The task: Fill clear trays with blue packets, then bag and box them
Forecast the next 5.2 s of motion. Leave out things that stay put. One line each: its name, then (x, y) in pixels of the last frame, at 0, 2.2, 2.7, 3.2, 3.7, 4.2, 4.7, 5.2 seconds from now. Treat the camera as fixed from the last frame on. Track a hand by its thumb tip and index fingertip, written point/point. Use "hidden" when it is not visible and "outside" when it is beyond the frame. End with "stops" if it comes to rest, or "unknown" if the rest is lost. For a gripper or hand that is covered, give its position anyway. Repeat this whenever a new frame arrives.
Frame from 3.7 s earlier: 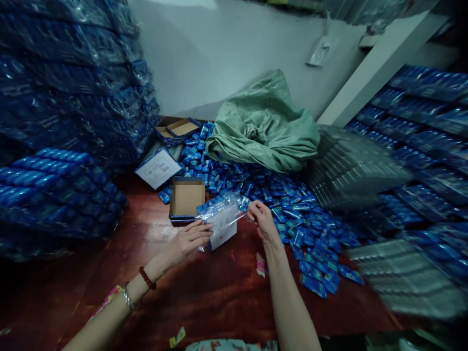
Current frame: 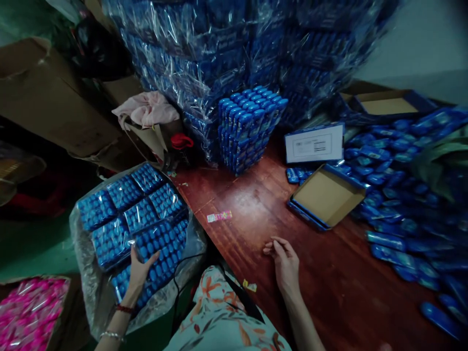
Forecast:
bagged box of blue packets: (159, 247) (180, 235) hidden hidden hidden hidden hidden (185, 233)
shallow blue cardboard box: (327, 196) (327, 196) (331, 196) (328, 200) (332, 196) (363, 218) (297, 272) (316, 295)
clear tray of blue packets: (252, 104) (252, 104) (250, 104) (243, 111) (247, 109) (247, 110) (247, 108) (273, 214)
left hand: (160, 248)/(136, 239) (177, 233)/(159, 220) (270, 116)/(225, 86) (255, 133)/(219, 92) (259, 134)/(224, 90) (258, 135)/(224, 90) (266, 131)/(222, 84) (279, 249)/(263, 208)
right hand: (274, 241)/(273, 238) (285, 222)/(278, 212) (328, 221)/(320, 218) (334, 227)/(317, 220) (344, 231)/(324, 215) (361, 275)/(351, 248) (302, 294)/(294, 278) (342, 212)/(314, 203)

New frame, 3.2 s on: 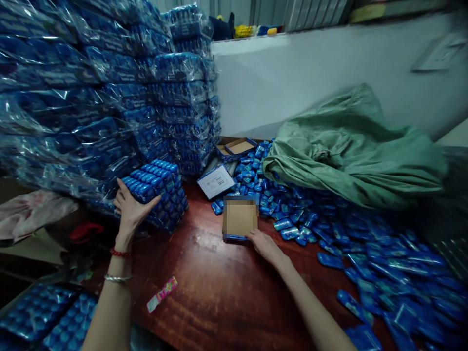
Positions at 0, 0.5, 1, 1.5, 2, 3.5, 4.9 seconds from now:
shallow blue cardboard box: (240, 218) (238, 215) (247, 227) (236, 305) (241, 320) (243, 338) (251, 321)
clear tray of blue packets: (150, 181) (151, 180) (152, 180) (147, 181) (204, 259) (242, 335) (250, 319)
left hand: (161, 197)/(115, 179) (163, 197)/(116, 178) (165, 198)/(117, 178) (163, 196)/(107, 179) (212, 293)/(174, 266) (238, 296)/(242, 292) unknown
right hand: (253, 237)/(243, 238) (258, 236)/(244, 231) (272, 268)/(255, 252) (254, 324)/(241, 313) (236, 230)/(223, 231) (259, 303)/(253, 297) (265, 318)/(271, 284)

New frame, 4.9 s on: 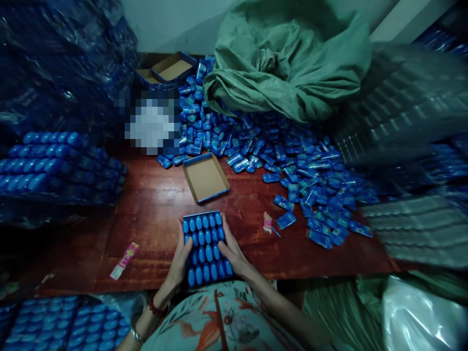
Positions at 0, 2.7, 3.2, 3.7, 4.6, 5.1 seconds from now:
shallow blue cardboard box: (207, 252) (234, 253) stops
clear tray of blue packets: (207, 250) (228, 233) stops
clear plastic bag: hidden (362, 262) (280, 266) (236, 153) (227, 190) (230, 195)
right hand: (220, 243)/(225, 215) (307, 243)/(302, 252) (274, 219)/(282, 225) (290, 141)/(283, 144) (246, 211)/(243, 212) (246, 227)/(244, 229)

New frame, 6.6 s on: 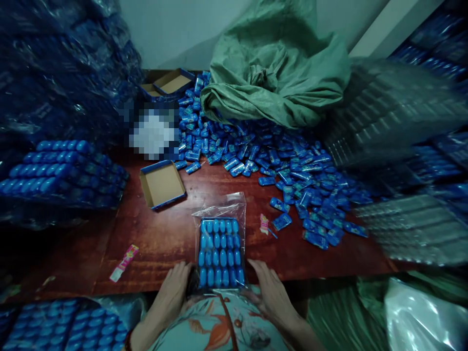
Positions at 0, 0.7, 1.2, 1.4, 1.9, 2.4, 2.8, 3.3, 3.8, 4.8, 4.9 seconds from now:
shallow blue cardboard box: (220, 255) (224, 200) (215, 189) (214, 186) (205, 183) (198, 182) (203, 182) (213, 181) (216, 178) (216, 180) (215, 183)
clear tray of blue packets: (220, 253) (224, 188) (223, 176) (221, 174) (208, 168) (204, 165) (205, 170) (209, 173) (211, 170) (215, 173) (214, 174)
clear plastic bag: (220, 241) (227, 193) (225, 173) (223, 169) (215, 173) (210, 169) (212, 172) (219, 172) (217, 174) (217, 177) (216, 179)
thin adhesive backing strip: hidden hidden hidden hidden hidden (342, 102) (287, 157) (240, 202) hidden hidden hidden
left hand: (195, 288)/(194, 270) (183, 188)/(187, 193) (194, 145)/(199, 147) (194, 136)/(200, 139) (197, 136)/(205, 138) (172, 137)/(184, 141) (179, 146)/(190, 149) (217, 205)/(228, 203) (209, 200)/(219, 204) (213, 190)/(195, 170) (213, 189)/(195, 170)
right hand: (248, 285)/(246, 268) (261, 191)/(253, 186) (261, 141)/(261, 146) (272, 127)/(271, 133) (200, 138)/(195, 136) (446, 54)/(428, 43) (223, 185)/(205, 167) (244, 156)/(234, 154) (235, 154)/(234, 164) (225, 189)/(240, 178) (225, 194)/(238, 183)

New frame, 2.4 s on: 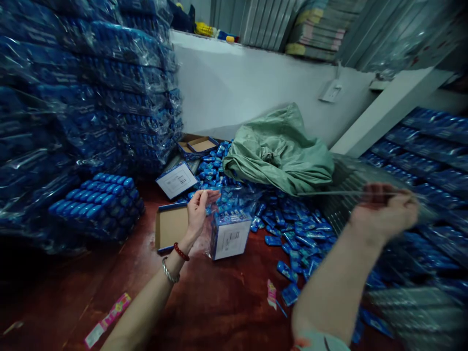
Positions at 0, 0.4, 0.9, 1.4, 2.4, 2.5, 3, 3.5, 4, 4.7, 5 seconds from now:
shallow blue cardboard box: (230, 235) (228, 236) (233, 235) (232, 231) (229, 232) (228, 235) (229, 244) (234, 289) (211, 319) outside outside
clear tray of blue packets: (230, 219) (226, 222) (227, 225) (226, 221) (228, 225) (227, 225) (229, 228) (234, 282) (211, 315) outside outside
clear plastic bag: (231, 222) (230, 224) (235, 225) (231, 226) (230, 229) (229, 231) (230, 238) (236, 292) (211, 319) outside outside
thin adhesive backing strip: (333, 193) (295, 225) (253, 261) hidden hidden hidden (241, 281) hidden hidden hidden hidden
left hand: (208, 192)/(214, 195) (212, 199)/(218, 203) (230, 259)/(241, 260) (223, 253)/(230, 259) (226, 241)/(210, 218) (225, 241)/(211, 218) (225, 244)/(213, 214) (213, 305)/(224, 278) outside outside outside
right hand: (389, 184)/(376, 176) (235, 238)/(222, 218) (259, 215)/(249, 211) (248, 211)/(246, 219) (236, 243)/(250, 234) (235, 248)/(247, 239) (247, 302)/(242, 314) unknown

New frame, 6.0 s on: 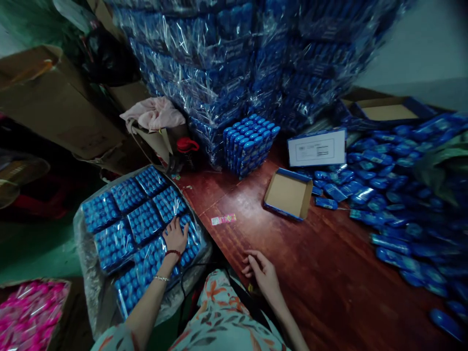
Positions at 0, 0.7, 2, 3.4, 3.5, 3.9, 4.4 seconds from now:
left hand: (185, 222)/(178, 216) (188, 219)/(185, 217) (187, 214)/(186, 217) (154, 250)/(149, 245) (151, 251)/(139, 247) (177, 244)/(172, 230) (207, 209)/(200, 190)
right hand: (249, 254)/(244, 252) (214, 261)/(210, 250) (205, 247)/(205, 256) (207, 255)/(204, 266) (207, 255)/(204, 266) (208, 258)/(206, 264) (229, 258)/(221, 252)

